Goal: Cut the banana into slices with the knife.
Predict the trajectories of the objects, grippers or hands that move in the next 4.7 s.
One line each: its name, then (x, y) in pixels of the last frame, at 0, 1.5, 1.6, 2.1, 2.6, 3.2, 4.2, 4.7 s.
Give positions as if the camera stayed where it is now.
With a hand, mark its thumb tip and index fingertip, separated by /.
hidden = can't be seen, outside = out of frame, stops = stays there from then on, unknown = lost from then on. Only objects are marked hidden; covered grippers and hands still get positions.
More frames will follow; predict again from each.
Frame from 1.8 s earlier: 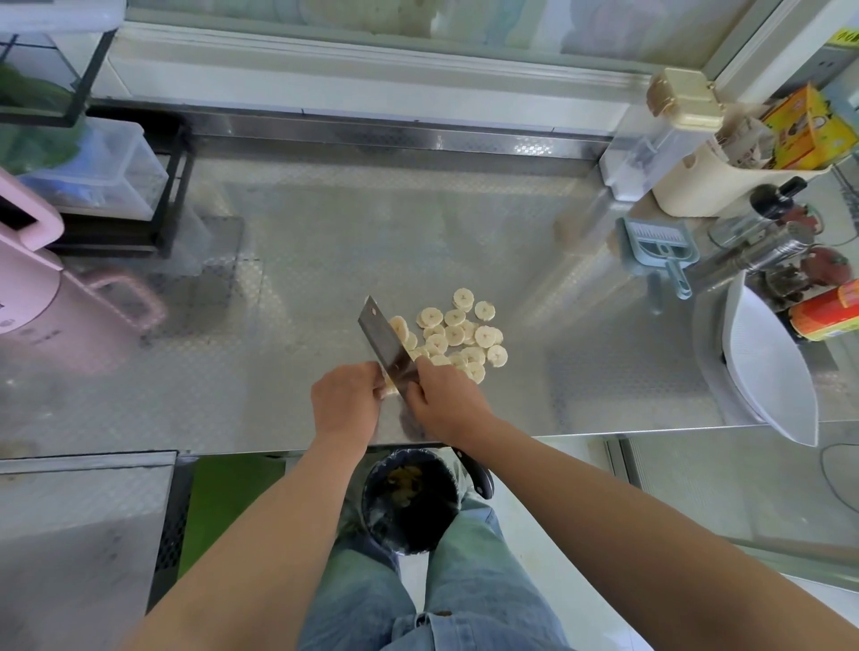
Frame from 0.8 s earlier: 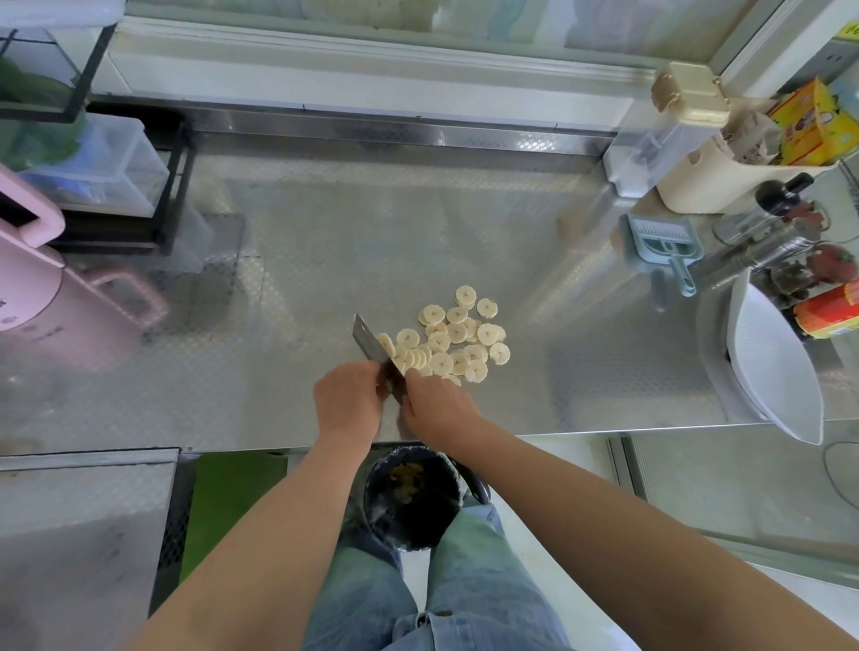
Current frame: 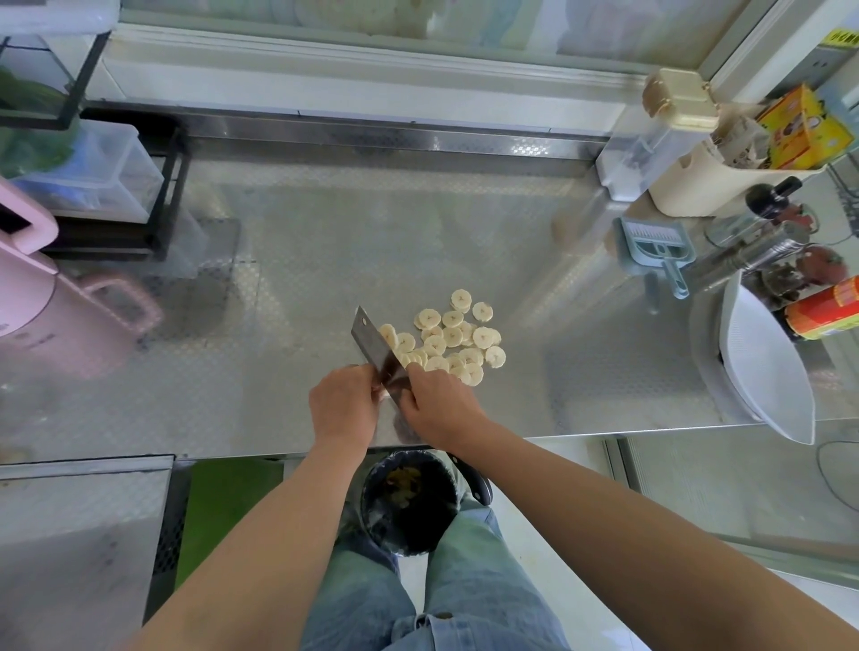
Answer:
cleaver with black handle: (387, 364) (385, 362) (384, 363) (383, 366) (385, 364) (385, 363) (378, 367) (413, 366)
right hand: (402, 385)/(412, 389) (403, 383)/(414, 390) (402, 383)/(412, 391) (397, 386)/(411, 395) (401, 384)/(412, 392) (398, 383)/(413, 394) (389, 387)/(405, 395) (422, 376)/(423, 386)

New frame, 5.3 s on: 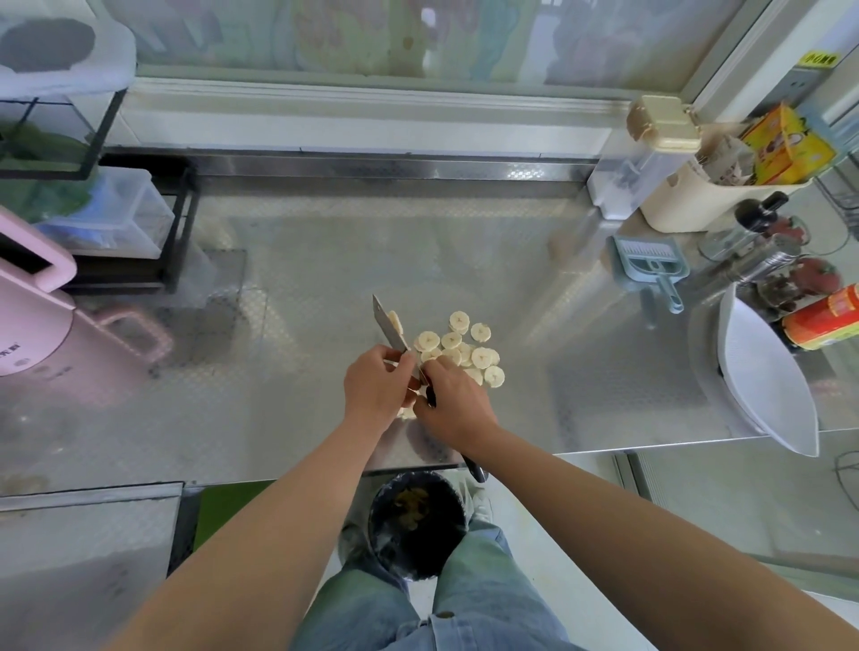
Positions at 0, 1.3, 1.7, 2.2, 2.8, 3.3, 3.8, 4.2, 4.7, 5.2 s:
cleaver with black handle: (407, 356) (386, 396) (388, 397) (388, 399) (390, 423) (383, 419) (380, 416) (380, 416) (382, 430) (381, 416)
left hand: (412, 350)/(410, 362) (372, 379)/(375, 391) (375, 384)/(379, 394) (376, 384)/(375, 399) (386, 380)/(388, 405) (371, 396)/(365, 411) (367, 402)/(379, 414) (370, 401)/(373, 413) (373, 404)/(369, 415) (369, 404)/(356, 412)
right hand: (424, 393)/(426, 386) (413, 380)/(409, 356) (401, 379)/(397, 359) (400, 372)/(399, 348) (372, 361)/(354, 337) (380, 384)/(375, 362) (387, 382)/(383, 358) (391, 376)/(391, 350) (379, 369)/(376, 336) (399, 377)/(410, 344)

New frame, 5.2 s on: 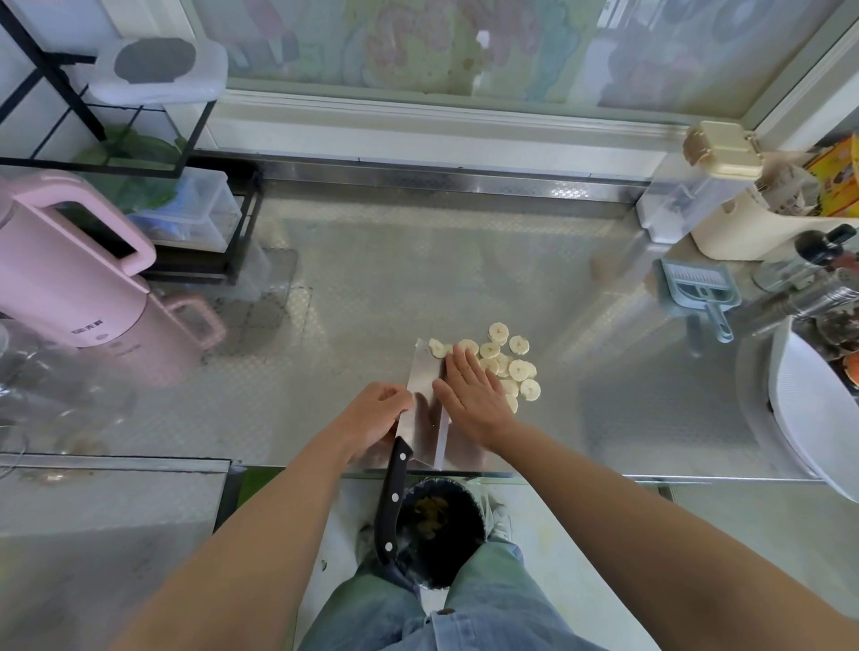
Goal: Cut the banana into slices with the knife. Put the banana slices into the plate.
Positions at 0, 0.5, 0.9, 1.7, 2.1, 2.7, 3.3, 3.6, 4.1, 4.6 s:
cleaver with black handle: (420, 416) (418, 417) (417, 410) (420, 375) (486, 356) (622, 391) (629, 388) (619, 388) stops
white leaf-shaped plate: (819, 409) (819, 409) (819, 409) (819, 409) (819, 409) (819, 409) (819, 409) (825, 409) (780, 401) (763, 406)
left hand: (409, 404)/(397, 409) (410, 401)/(396, 410) (404, 397)/(392, 405) (407, 373)/(409, 388) (486, 369)/(499, 374) (601, 418)/(596, 425) (623, 411)/(625, 418) (624, 401)/(609, 400) stops
right hand: (438, 381)/(450, 350) (427, 374)/(434, 343) (429, 375)/(434, 343) (442, 370)/(454, 353) (503, 411)/(519, 389) (623, 446)/(619, 415) (678, 425)/(672, 406) (751, 447)/(757, 436) (731, 425)/(723, 411) (786, 461)/(786, 454)

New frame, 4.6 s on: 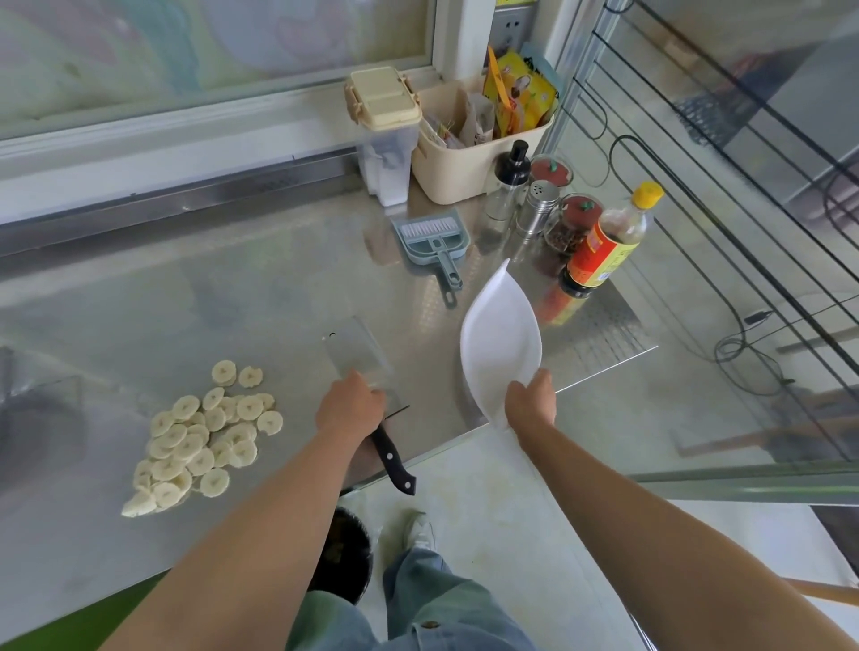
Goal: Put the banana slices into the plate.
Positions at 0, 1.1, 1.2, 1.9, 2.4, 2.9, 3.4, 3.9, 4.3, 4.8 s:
cleaver with black handle: (364, 376) (364, 376) (364, 376) (364, 376) (368, 380) (318, 364) (297, 404) (258, 429) (267, 420) (155, 444)
white leaf-shaped plate: (501, 341) (32, 519) (29, 522) (23, 522) (15, 523) stops
bunch of banana slices: (240, 417) (240, 417) (240, 417) (240, 417) (240, 417) (240, 417) (240, 417) (233, 426) (247, 406) (124, 437)
left hand: (369, 389)/(358, 392) outside outside outside (189, 463)/(180, 436) (192, 460)/(186, 426) (187, 466)/(171, 425) (184, 465)/(170, 426) (185, 464)/(173, 427) (53, 501)/(57, 474)
right hand: (521, 390)/(528, 378) (107, 496)/(101, 479) (104, 498)/(99, 481) (162, 458)/(158, 449) (372, 435)/(395, 400) (327, 377)/(339, 406) (320, 413)/(332, 439) (274, 436)/(291, 455) (291, 424)/(296, 445) (190, 445)/(196, 464)

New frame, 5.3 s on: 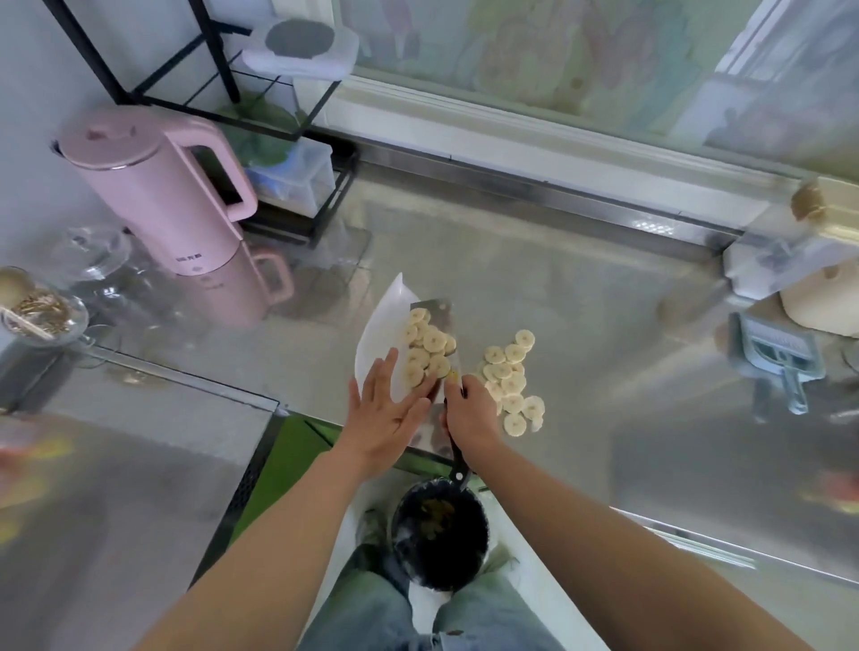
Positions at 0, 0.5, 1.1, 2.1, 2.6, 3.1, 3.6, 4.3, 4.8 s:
cleaver with black handle: (434, 364) (430, 368) (435, 371) (435, 363) (444, 370) (459, 378) (475, 372) (587, 419) (554, 412)
bunch of banana slices: (428, 348) (418, 348) (417, 351) (413, 347) (402, 338) (405, 341) (416, 350) stops
left hand: (425, 400)/(435, 366) (405, 398)/(396, 370) (412, 397)/(412, 358) (443, 381)/(441, 341) (435, 374)/(422, 337) (441, 359)/(436, 326) (436, 359)/(406, 330) (482, 408)/(477, 367) (483, 409)/(480, 371)
right hand: (451, 376)/(448, 396) (448, 386)/(447, 406) (456, 383)/(456, 408) (458, 384)/(458, 410) (470, 387)/(472, 411) (485, 393)/(495, 417) (499, 388)/(504, 413) (601, 438)/(597, 467) (564, 431)/(567, 456)

